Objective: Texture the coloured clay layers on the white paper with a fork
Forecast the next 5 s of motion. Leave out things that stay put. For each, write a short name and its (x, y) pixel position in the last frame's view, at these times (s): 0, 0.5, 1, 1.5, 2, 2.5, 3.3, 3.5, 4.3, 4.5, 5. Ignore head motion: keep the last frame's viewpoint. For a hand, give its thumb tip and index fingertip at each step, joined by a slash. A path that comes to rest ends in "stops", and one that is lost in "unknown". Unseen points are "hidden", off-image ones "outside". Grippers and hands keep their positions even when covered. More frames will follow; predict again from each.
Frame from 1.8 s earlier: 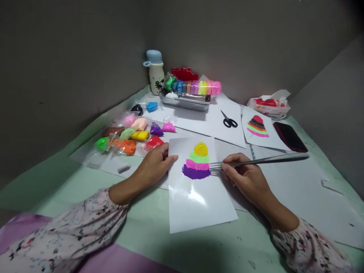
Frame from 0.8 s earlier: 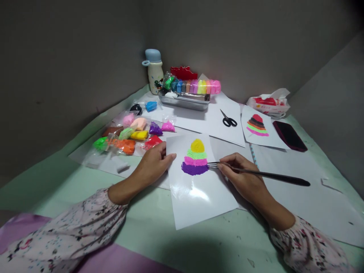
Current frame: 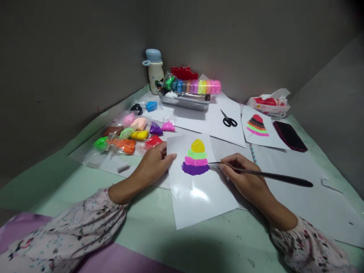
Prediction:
metal fork: (259, 174) (260, 174) (259, 174) (256, 173) (257, 172) (252, 161) stops
right hand: (221, 165)/(222, 165) (221, 166)/(221, 165) (220, 166)/(220, 166) (219, 167)/(220, 167) (219, 167)/(221, 166) (222, 162)/(222, 171) stops

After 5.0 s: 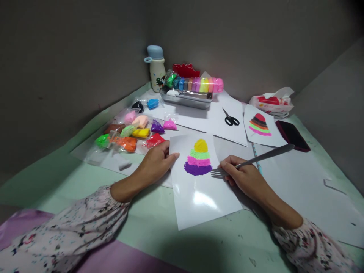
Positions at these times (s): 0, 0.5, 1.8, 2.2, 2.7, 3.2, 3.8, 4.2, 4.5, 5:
metal fork: (253, 160) (253, 160) (254, 160) (253, 160) (254, 160) (255, 160) (254, 160) (254, 160) (254, 160) (265, 162)
right hand: (223, 163)/(223, 173) (223, 163)/(224, 173) (224, 163)/(224, 172) (223, 164)/(223, 174) (224, 164)/(225, 174) (224, 163)/(225, 173) (224, 162)/(224, 173) (224, 162)/(224, 172) (224, 162)/(225, 172) (226, 159)/(226, 156)

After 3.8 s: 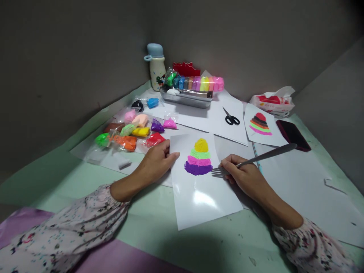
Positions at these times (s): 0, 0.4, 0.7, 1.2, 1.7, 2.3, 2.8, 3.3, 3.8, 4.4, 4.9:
metal fork: (254, 159) (254, 159) (255, 159) (265, 161) (265, 169) (261, 170) (263, 171) (263, 171) (263, 172) (263, 172) (266, 173)
right hand: (224, 162)/(225, 172) (224, 162)/(224, 172) (224, 161)/(225, 171) (227, 158)/(226, 156) (224, 165)/(223, 162) stops

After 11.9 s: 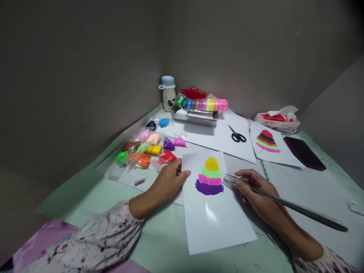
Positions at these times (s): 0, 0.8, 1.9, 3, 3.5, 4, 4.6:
metal fork: (281, 201) (279, 201) (280, 193) (277, 191) (279, 195) stops
right hand: (237, 181)/(236, 177) (236, 180)/(236, 171) (239, 176)/(235, 172) (237, 187)/(233, 187) stops

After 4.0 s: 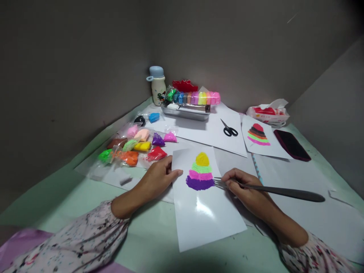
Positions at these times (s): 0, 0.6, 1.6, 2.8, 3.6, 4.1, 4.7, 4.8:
metal fork: (268, 190) (266, 191) (262, 182) (263, 186) (264, 189) (265, 188) (256, 182) (255, 181)
right hand: (227, 183)/(223, 183) (227, 184)/(222, 185) (224, 174)/(222, 168) (224, 181)/(220, 177) (223, 180)/(219, 175) (224, 181)/(221, 177) (219, 181)/(216, 179) (220, 180)/(216, 177)

